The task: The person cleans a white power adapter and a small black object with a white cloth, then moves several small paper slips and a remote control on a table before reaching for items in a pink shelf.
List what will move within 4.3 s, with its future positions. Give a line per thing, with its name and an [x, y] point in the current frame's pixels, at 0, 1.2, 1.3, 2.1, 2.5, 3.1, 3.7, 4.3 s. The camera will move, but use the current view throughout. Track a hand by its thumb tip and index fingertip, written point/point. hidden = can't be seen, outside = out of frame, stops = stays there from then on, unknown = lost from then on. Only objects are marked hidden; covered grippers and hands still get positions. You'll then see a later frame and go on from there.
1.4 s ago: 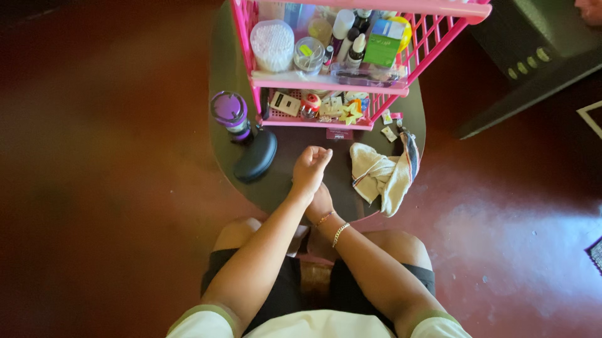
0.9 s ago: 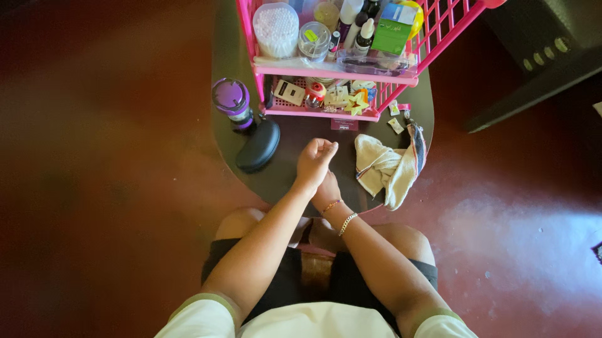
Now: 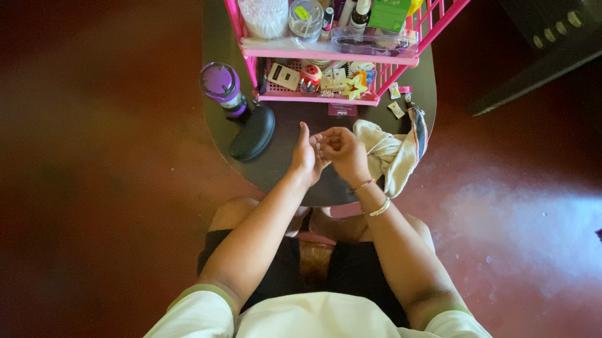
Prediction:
left hand: [301, 124]/[329, 134] [292, 122]/[324, 125] [302, 124]/[325, 127] [315, 130]/[321, 131] [315, 128]/[320, 126] [257, 114]/[290, 100] [254, 115]/[295, 97] [286, 119]/[337, 121]
right hand: [325, 146]/[325, 135] [318, 144]/[322, 139] [319, 144]/[323, 141] [322, 142]/[325, 137] [321, 138]/[318, 141] [343, 114]/[344, 106] [342, 93]/[341, 95] [314, 156]/[322, 124]

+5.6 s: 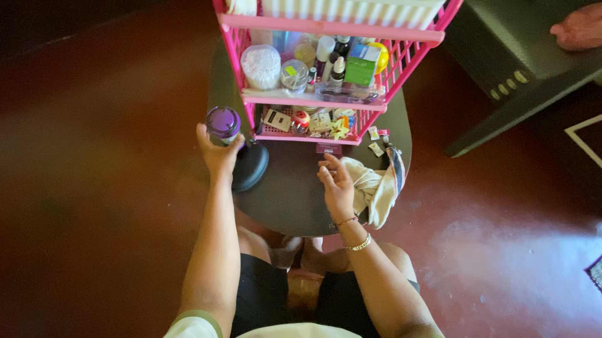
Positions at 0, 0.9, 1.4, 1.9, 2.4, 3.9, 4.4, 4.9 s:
purple-topped clear bottle: [225, 128] [223, 132] [248, 149] [267, 137] [261, 134] [236, 136] [232, 135] [230, 139]
left hand: [241, 134]/[202, 123] [240, 139]/[220, 131] [268, 145]/[233, 138] [282, 145]/[255, 126] [276, 142]/[252, 124] [265, 142]/[224, 128] [258, 139]/[216, 126] [252, 136]/[213, 126]
right hand: [322, 169]/[326, 154] [316, 172]/[317, 164] [316, 169]/[316, 162] [315, 170]/[315, 164] [299, 175]/[299, 166] [277, 124]/[285, 112] [276, 121]/[285, 111] [272, 117]/[281, 112]

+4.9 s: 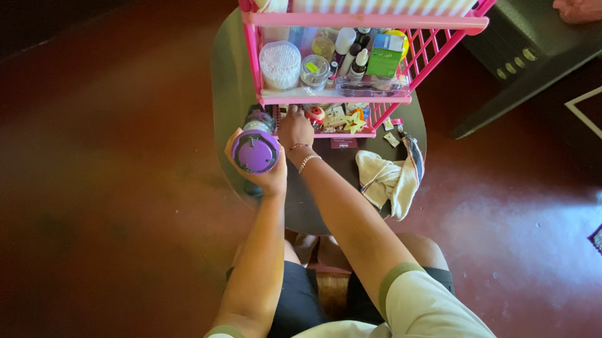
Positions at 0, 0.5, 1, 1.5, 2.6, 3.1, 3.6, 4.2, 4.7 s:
purple-topped clear bottle: [257, 146] [283, 149] [297, 140] [294, 122] [294, 122] [302, 120] [289, 120] stops
small white box with black labels: [284, 112] [324, 175] [332, 188] [333, 187] [330, 189] stops
left hand: [277, 139]/[237, 133] [302, 150]/[265, 137] [311, 143]/[286, 127] [308, 129]/[289, 114] [316, 125]/[278, 106] [319, 122]/[287, 103] [306, 132]/[273, 102] [301, 136]/[272, 104] [307, 127]/[270, 107]
right hand: [284, 116]/[293, 109] [322, 179]/[332, 177] [328, 190]/[339, 188] [328, 192]/[339, 188] [328, 194]/[335, 187] [327, 195]/[333, 185] [328, 195]/[332, 186] [326, 197]/[332, 188] [330, 196]/[335, 177]

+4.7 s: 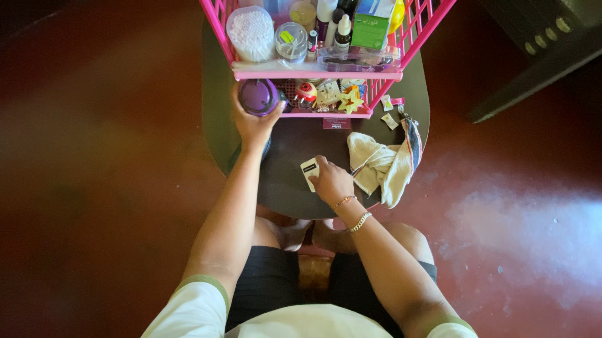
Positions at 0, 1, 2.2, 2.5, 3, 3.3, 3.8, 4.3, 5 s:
purple-topped clear bottle: [261, 98] [311, 130] [278, 91] [286, 101] [288, 106] [283, 95] [279, 94] [277, 94] [277, 90]
left hand: [282, 103]/[243, 81] [322, 125]/[300, 104] [183, 67]/[244, 60] [183, 65]/[244, 60] [169, 73]/[241, 72] [171, 74]/[236, 69] [225, 59]/[240, 64] [213, 59]/[243, 61] [177, 78]/[254, 62]
right hand: [310, 178]/[317, 158] [301, 163]/[322, 132] [262, 109]/[283, 98] [268, 123]/[291, 109] [270, 117]/[283, 108] [268, 110]/[286, 96] [260, 106]/[284, 85] [259, 105]/[290, 74] [261, 99]/[287, 71]

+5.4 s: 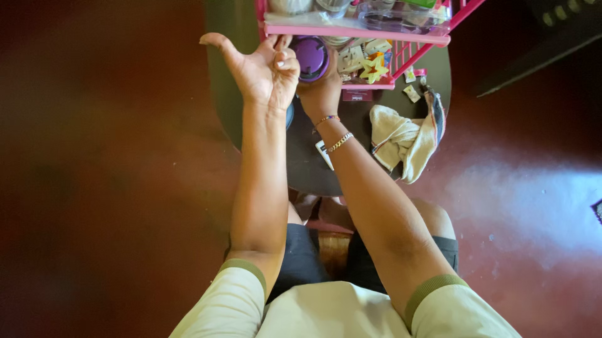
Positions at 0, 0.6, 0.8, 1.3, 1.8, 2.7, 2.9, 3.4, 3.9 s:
left hand: [203, 42]/[291, 20] [212, 38]/[287, 29] [227, 45]/[257, 51] [276, 64]/[270, 59] [278, 69]/[272, 61] [284, 79]/[265, 50] [283, 76]/[264, 52] [287, 74]/[269, 67] [287, 74]/[268, 68]
right hand: [292, 75]/[324, 42] [297, 50]/[330, 32] [295, 54]/[328, 33] [298, 59]/[322, 39] [297, 45]/[317, 44] [292, 52]/[330, 40] [291, 52]/[338, 41] [310, 41]/[329, 35] [288, 40]/[305, 37]

